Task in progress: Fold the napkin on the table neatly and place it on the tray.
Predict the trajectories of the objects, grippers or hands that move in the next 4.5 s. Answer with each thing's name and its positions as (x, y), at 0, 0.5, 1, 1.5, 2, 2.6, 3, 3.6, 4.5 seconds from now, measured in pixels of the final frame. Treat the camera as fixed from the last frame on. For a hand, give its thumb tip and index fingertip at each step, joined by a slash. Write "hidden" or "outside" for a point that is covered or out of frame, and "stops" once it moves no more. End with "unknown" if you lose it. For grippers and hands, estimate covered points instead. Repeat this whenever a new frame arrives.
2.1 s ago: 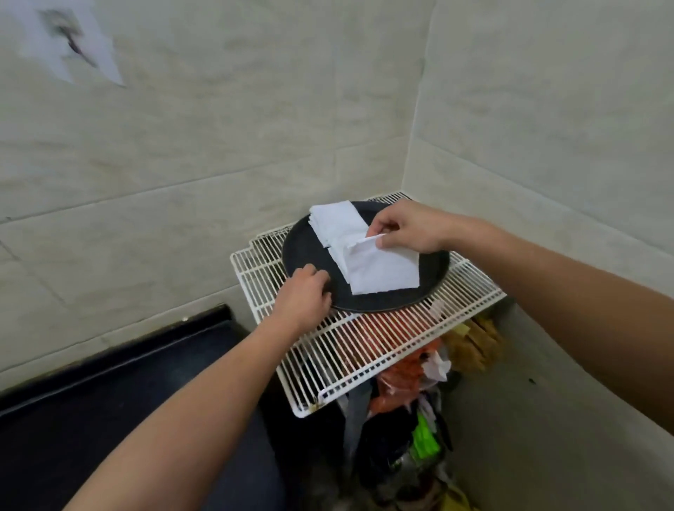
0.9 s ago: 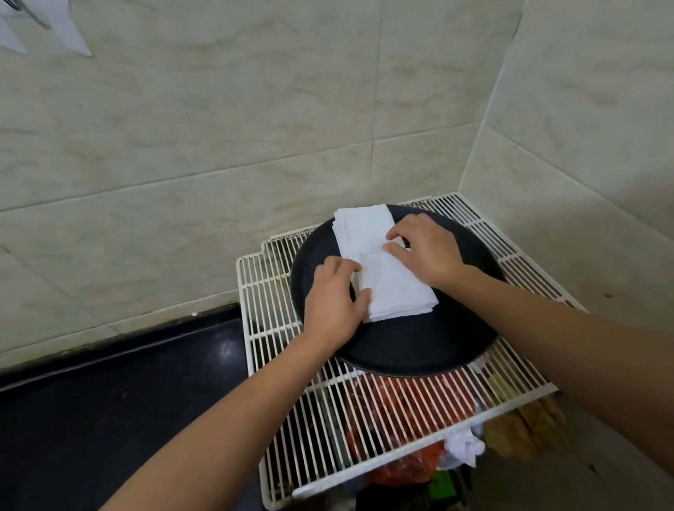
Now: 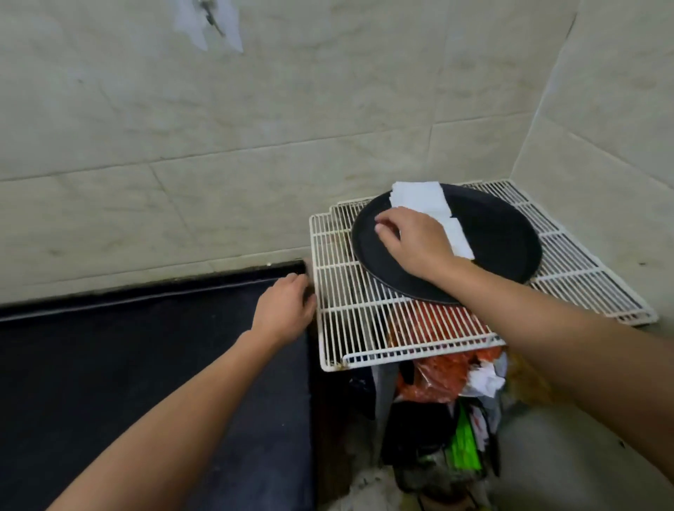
left hand: (315, 293)/(310, 284) outside outside outside outside outside outside outside outside
right hand: (380, 222)/(376, 218) (71, 428)/(82, 416) outside outside outside outside outside outside outside

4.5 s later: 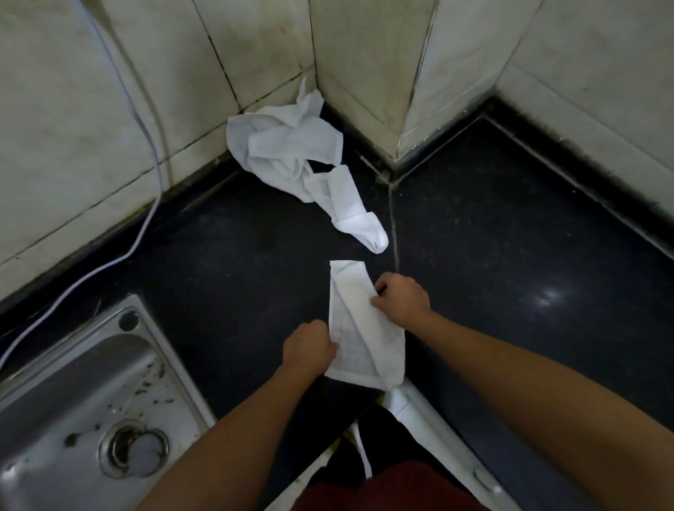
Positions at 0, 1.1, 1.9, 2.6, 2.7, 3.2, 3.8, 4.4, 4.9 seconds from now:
white cloth napkin: (363, 327) (379, 308) (384, 320) (395, 345) (395, 349) (396, 324) stops
left hand: (334, 340)/(325, 343) (361, 331)/(361, 325) (354, 381)/(355, 369) (351, 396)/(353, 392) (345, 398)/(349, 397) (342, 292)/(346, 293) (350, 280)/(349, 275) (350, 333)/(350, 334) (345, 329)/(354, 296)
right hand: (374, 299)/(377, 292) (428, 295)/(438, 284) (427, 367)/(433, 354) (445, 407)/(436, 401) (444, 407)/(438, 403) (450, 306)/(454, 306) (453, 296)/(458, 284) (455, 353)/(454, 355) (441, 318)/(453, 317)

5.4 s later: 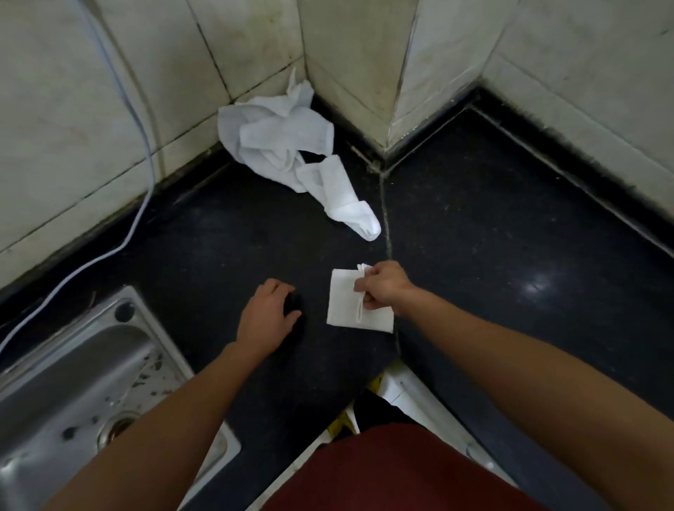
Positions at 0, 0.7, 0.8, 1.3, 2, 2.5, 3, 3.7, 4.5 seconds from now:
white cloth napkin: (356, 301) (349, 300) (356, 301) (359, 294) (361, 301) (394, 350) outside hidden hidden
left hand: (299, 310)/(291, 286) (319, 307)/(319, 286) (337, 309)/(341, 281) (336, 319)/(341, 283) (345, 285)/(337, 278) (375, 318)/(380, 313) outside outside unknown
right hand: (355, 287)/(364, 283) (360, 278)/(356, 275) (367, 280)/(364, 277) (373, 326)/(370, 315) (379, 334)/(384, 330) (418, 379)/(427, 398) outside outside unknown

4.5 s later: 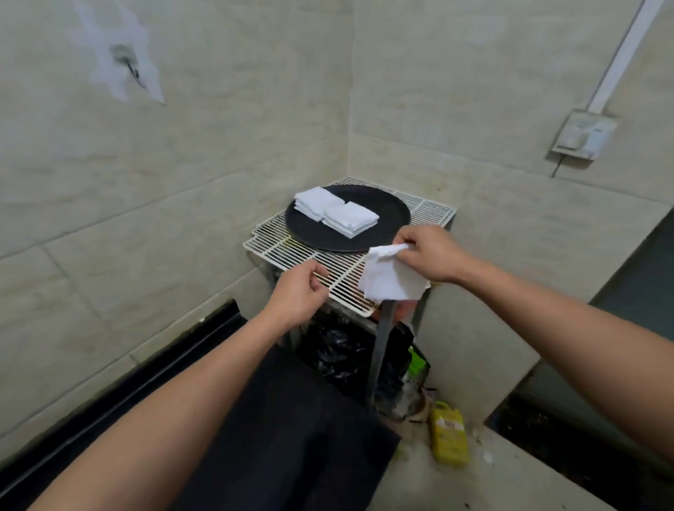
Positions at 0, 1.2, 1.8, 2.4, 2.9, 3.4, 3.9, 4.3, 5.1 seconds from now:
white cloth napkin: (392, 274) (330, 182) (328, 185) (339, 183) (361, 188) hidden hidden hidden hidden
left hand: (320, 292)/(326, 282) (327, 230)/(319, 230) (328, 232)/(318, 233) (322, 229)/(313, 224) (259, 394)/(247, 395) outside unknown
right hand: (401, 253)/(395, 254) (313, 178)/(316, 183) (309, 201)/(297, 193) (313, 181)/(305, 178) (282, 298)/(277, 300) outside unknown

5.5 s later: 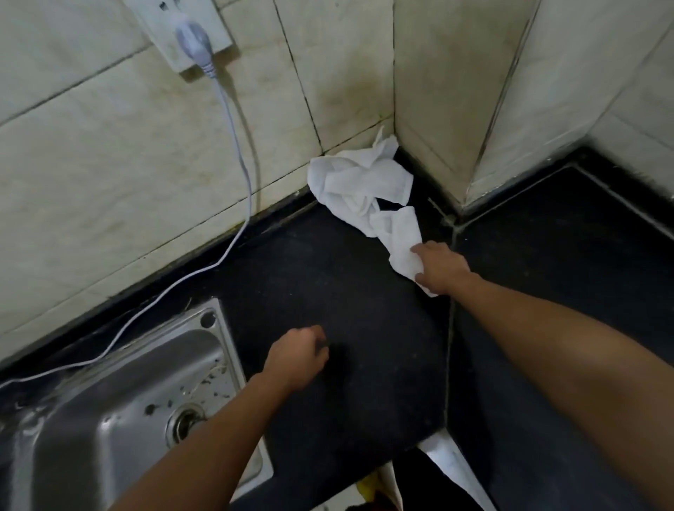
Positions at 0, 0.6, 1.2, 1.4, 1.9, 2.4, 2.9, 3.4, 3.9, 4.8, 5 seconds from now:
white cloth napkin: (405, 244) (458, 286) (505, 376) (505, 377) (480, 369) (490, 372) (483, 384) (472, 389) (489, 363) (487, 356) (489, 356)
left hand: (326, 344)/(325, 338) (384, 328)/(381, 326) (481, 363)/(477, 352) (469, 363)/(461, 363) (405, 381)/(396, 384) (409, 382)/(408, 381) (398, 408)/(408, 400) (410, 397)/(409, 398) (437, 324)/(440, 325) (423, 355)/(432, 340) (430, 353)/(441, 328)
right hand: (418, 274)/(415, 249) (509, 307)/(512, 333) (546, 438)/(557, 443) (534, 381)/(541, 366) (545, 342)/(552, 344) (546, 408)/(548, 398) (463, 460)/(477, 443) (473, 467)/(486, 446) (556, 393)/(559, 406) (537, 376)/(558, 375) (537, 372)/(542, 372)

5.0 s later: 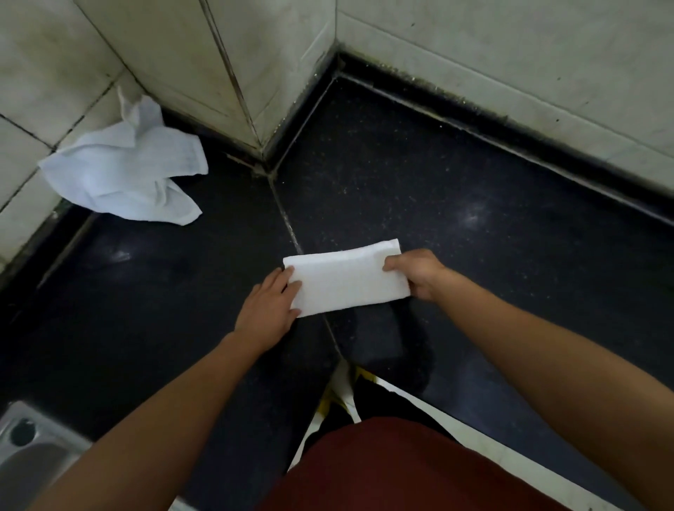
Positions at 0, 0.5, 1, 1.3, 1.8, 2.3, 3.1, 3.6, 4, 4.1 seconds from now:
white cloth napkin: (345, 278) (316, 283) (313, 284) (315, 288) (344, 270) (611, 404) outside outside hidden hidden
left hand: (299, 306)/(298, 277) (249, 336)/(243, 318) (293, 307)/(297, 291) (283, 340)/(287, 326) (280, 321)/(280, 312) (477, 361)/(476, 346) outside outside outside outside
right hand: (382, 270)/(387, 266) (290, 284)/(299, 274) (320, 249)/(318, 241) (311, 267)/(313, 251) (345, 270)/(346, 262) (628, 397)/(643, 407) outside outside unknown

